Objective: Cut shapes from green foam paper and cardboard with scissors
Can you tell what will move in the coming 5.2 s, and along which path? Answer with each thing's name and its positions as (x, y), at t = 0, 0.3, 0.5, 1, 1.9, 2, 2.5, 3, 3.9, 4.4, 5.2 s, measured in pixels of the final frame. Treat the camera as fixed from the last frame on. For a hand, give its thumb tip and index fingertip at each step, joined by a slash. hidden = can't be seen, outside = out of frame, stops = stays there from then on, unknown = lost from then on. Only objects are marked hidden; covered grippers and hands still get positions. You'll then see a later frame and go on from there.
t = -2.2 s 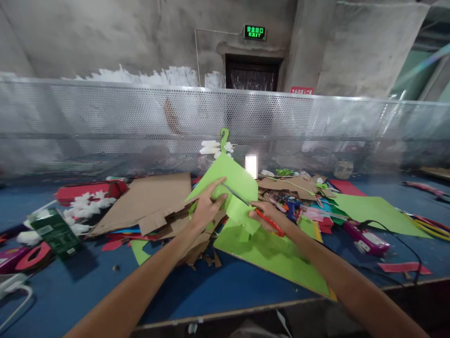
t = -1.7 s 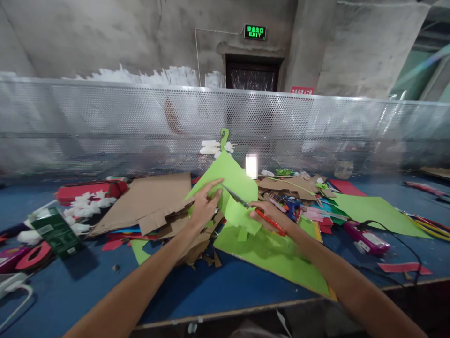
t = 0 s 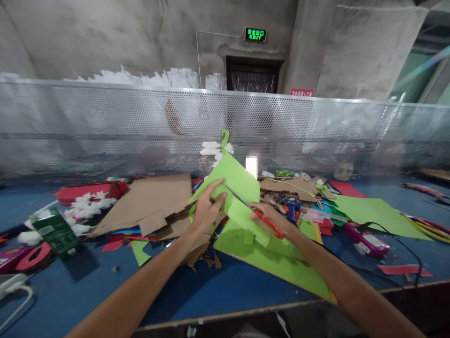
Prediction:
green foam cutout piece: (230, 190) (230, 190) (230, 189) (231, 190) (232, 190) (232, 191) (232, 192) (234, 194) (234, 202) (234, 205) (233, 208)

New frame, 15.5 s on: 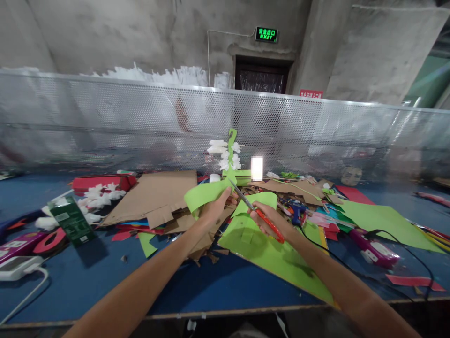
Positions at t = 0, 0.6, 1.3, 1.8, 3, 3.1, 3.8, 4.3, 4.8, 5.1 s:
red-handled scissors: (259, 213) (261, 211) (266, 211) (266, 210) (267, 212) stops
green foam cutout piece: (211, 192) (212, 189) (215, 187) (217, 184) (219, 185) stops
left hand: (232, 185)/(236, 199) (236, 187)/(234, 201) (234, 191)/(234, 204) (230, 189)/(227, 203) (231, 193)/(225, 205) (231, 193)/(225, 205) (232, 191)/(226, 199) (233, 192)/(228, 197) (234, 194)/(229, 198) (233, 196)/(227, 202)
right hand: (247, 213)/(252, 217) (249, 214)/(257, 217) (255, 213)/(260, 218) (254, 212)/(263, 217) (257, 215)/(263, 220) (257, 214)/(265, 220) (256, 212)/(264, 219) (256, 215)/(260, 218) stops

